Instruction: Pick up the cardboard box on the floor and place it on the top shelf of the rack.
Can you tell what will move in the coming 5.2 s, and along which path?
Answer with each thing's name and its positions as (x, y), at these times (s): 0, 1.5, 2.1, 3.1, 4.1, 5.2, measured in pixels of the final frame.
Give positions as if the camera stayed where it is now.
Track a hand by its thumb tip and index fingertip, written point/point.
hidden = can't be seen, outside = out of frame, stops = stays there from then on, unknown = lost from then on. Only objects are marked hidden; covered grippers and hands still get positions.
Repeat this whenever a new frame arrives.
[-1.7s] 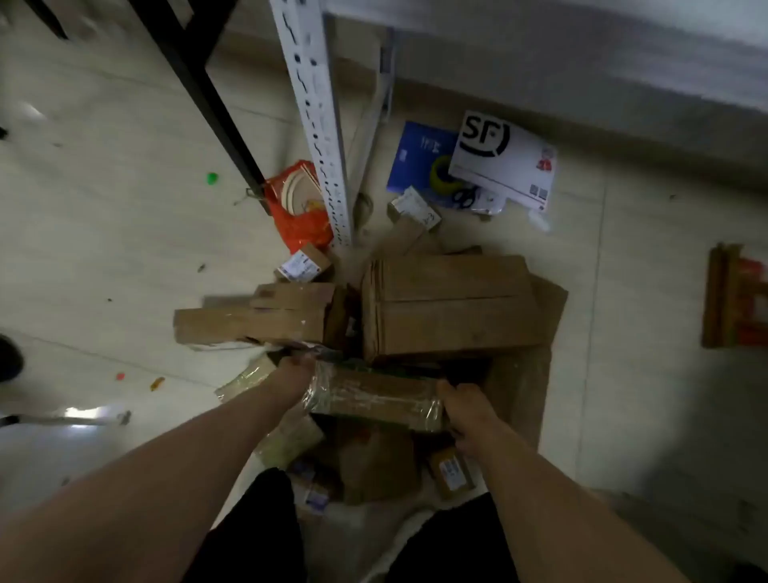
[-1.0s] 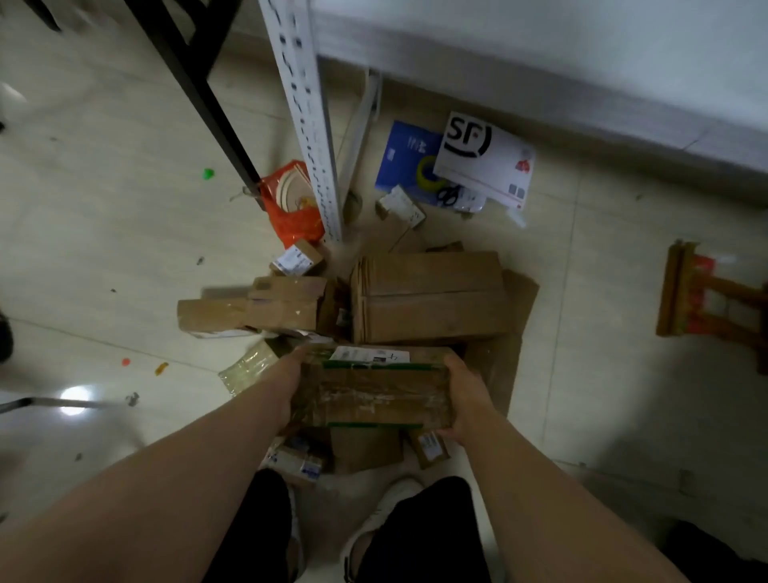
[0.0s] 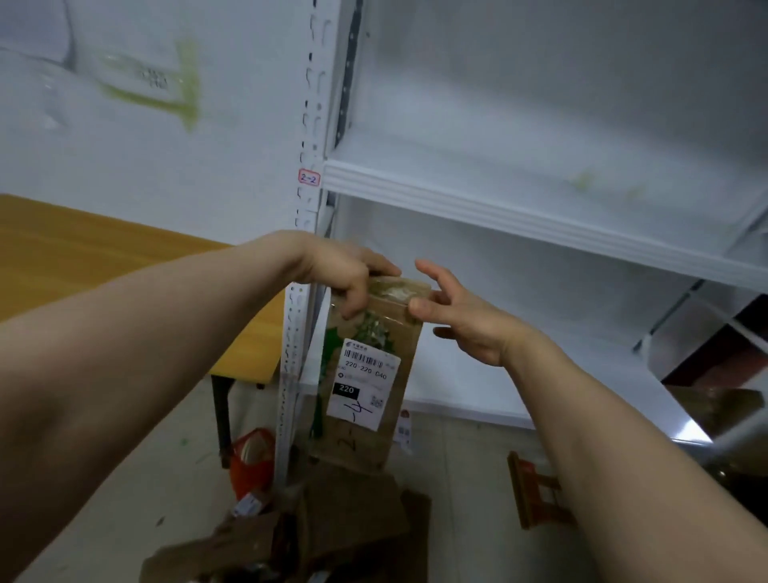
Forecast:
cardboard box with green print, marked 2-1-4: (364, 373) outside outside outside outside outside
left hand: (358, 323)/(400, 282) (508, 46)/(488, 1) outside outside outside outside
right hand: (403, 308)/(411, 266) outside/(750, 41) outside outside outside outside

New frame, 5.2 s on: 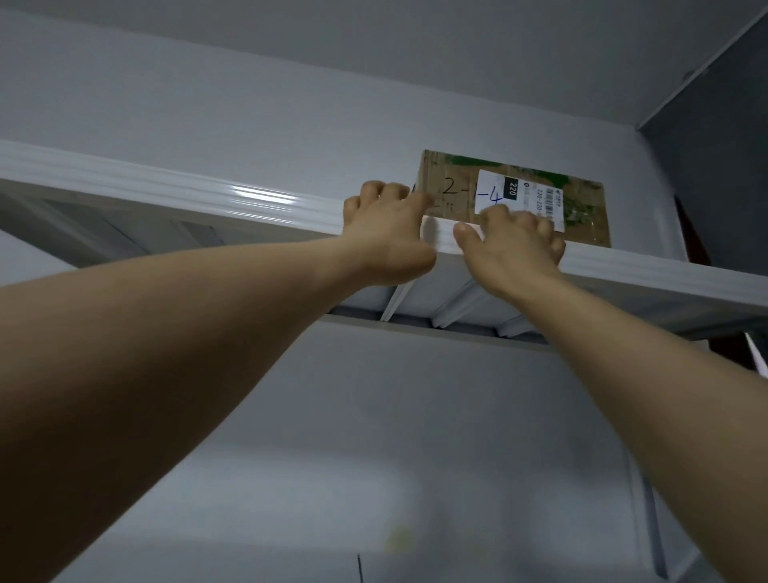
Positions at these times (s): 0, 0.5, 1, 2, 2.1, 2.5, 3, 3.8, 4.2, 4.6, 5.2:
cardboard box with green print, marked 2-1-4: (514, 200) (421, 187) stops
left hand: (420, 252)/(429, 198) (129, 296)/(114, 311) unknown
right hand: (464, 220)/(489, 214) (154, 265)/(169, 309) unknown

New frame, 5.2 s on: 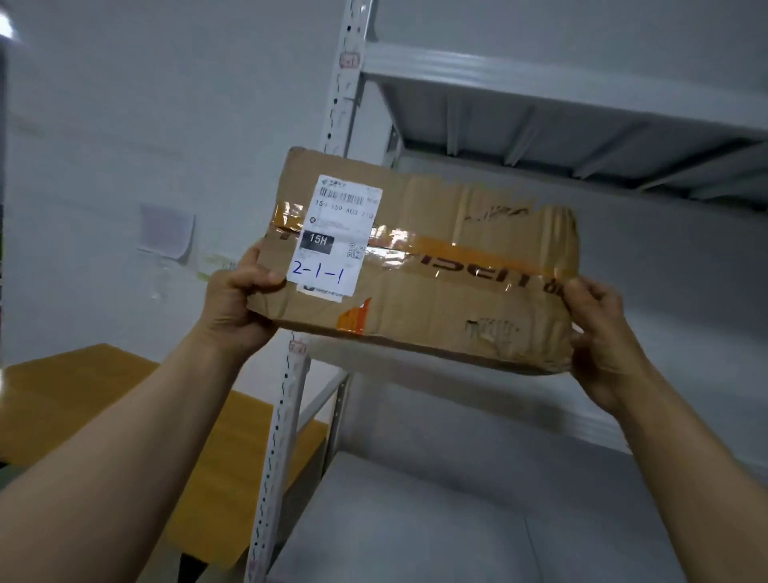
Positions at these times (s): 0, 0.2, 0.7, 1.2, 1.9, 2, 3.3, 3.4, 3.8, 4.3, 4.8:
large Pisen cardboard box with orange tape, marked 2-1-1: (418, 262) (446, 172) outside outside (506, 0) (505, 1) (501, 8) (501, 8) hidden hidden hidden
left hand: (283, 287)/(298, 243) (306, 216)/(315, 182) (400, 22)/outside (438, 28)/outside (419, 84)/(433, 41) (419, 89)/(432, 43) (431, 155)/(445, 116) (426, 184)/(435, 175) (348, 383)/(343, 400) outside outside
right hand: (561, 283)/(565, 278) (570, 245)/(578, 228) (668, 53)/(706, 38) outside (574, 37)/(596, 27) (572, 42)/(597, 29) (515, 140)/(517, 137) (495, 179)/(491, 183) (383, 382)/(384, 402) outside outside

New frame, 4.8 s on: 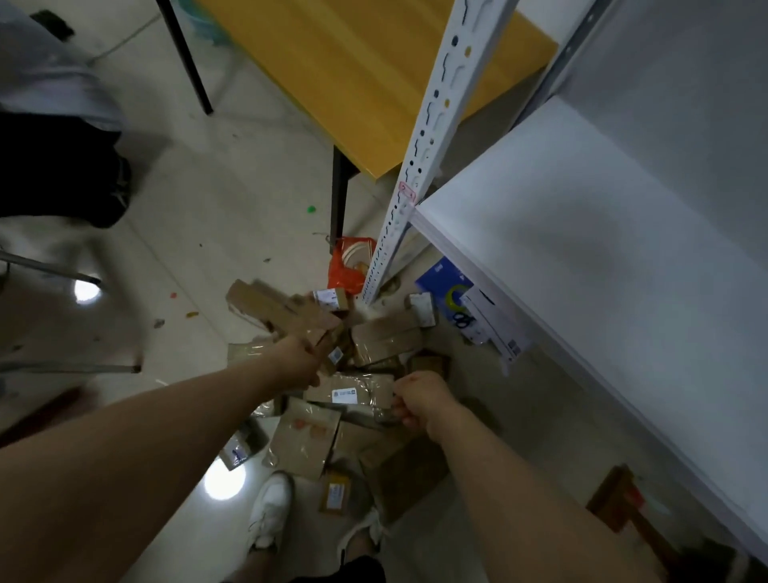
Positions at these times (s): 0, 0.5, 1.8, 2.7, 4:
long narrow cardboard box, marked 2-2-6: (349, 392) (355, 388) (390, 383) hidden hidden
left hand: (322, 355)/(323, 366) (324, 380)/(326, 381) (330, 318)/(323, 366) unknown
right hand: (399, 390)/(393, 396) (381, 380)/(380, 384) (462, 374)/(467, 362) unknown

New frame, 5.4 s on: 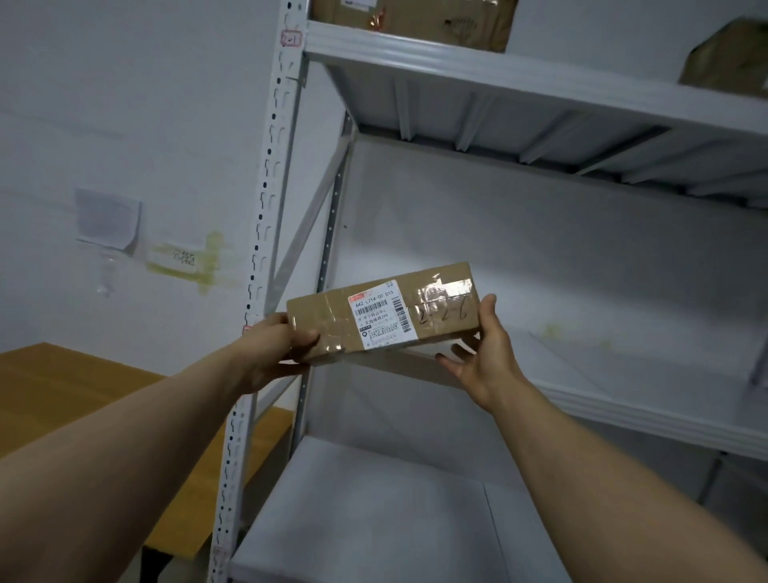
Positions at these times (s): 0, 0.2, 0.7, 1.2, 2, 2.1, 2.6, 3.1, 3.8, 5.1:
long narrow cardboard box, marked 2-2-6: (384, 313) (402, 301) (532, 311) (646, 357) outside outside outside outside hidden hidden
left hand: (316, 338)/(314, 323) (332, 324)/(324, 297) (449, 327)/(444, 307) (573, 363)/(567, 346) (644, 384)/(652, 370) (646, 383)/(655, 370) (635, 376)/(641, 364) (568, 347)/(564, 355) (289, 473)/(287, 481) outside
right hand: (486, 296)/(455, 307) (496, 299)/(470, 309) (588, 317)/(585, 322) (689, 384)/(716, 389) (709, 377)/(707, 361) (726, 381)/(723, 365) (726, 382)/(725, 368) (600, 348)/(591, 356) (324, 473)/(336, 492) outside

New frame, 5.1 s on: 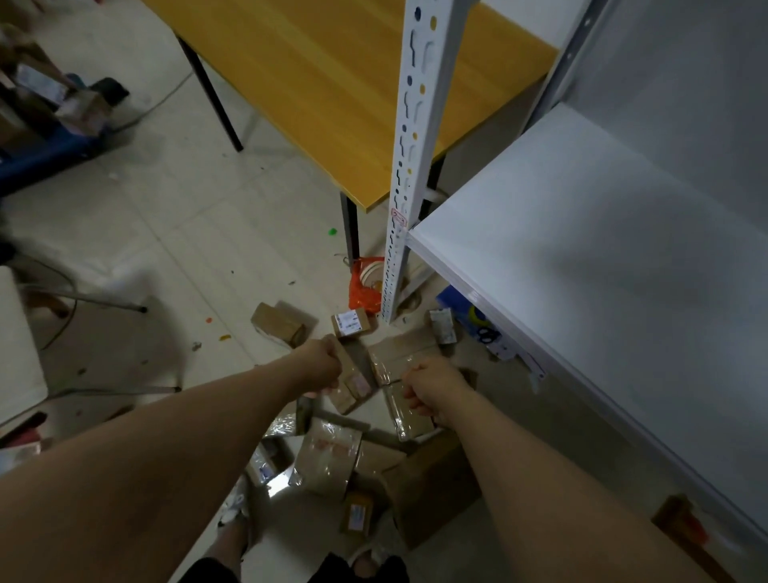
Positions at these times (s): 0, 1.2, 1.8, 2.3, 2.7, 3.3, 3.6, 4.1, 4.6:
Tmall cardboard box with purple print, marked 2-1-3: (346, 376) (338, 377) (337, 329) hidden hidden hidden hidden hidden hidden
left hand: (337, 368)/(341, 367) (332, 328)/(320, 344) (279, 319)/(296, 312) unknown
right hand: (412, 379)/(405, 382) (371, 378)/(367, 395) (388, 356)/(407, 367) outside unknown

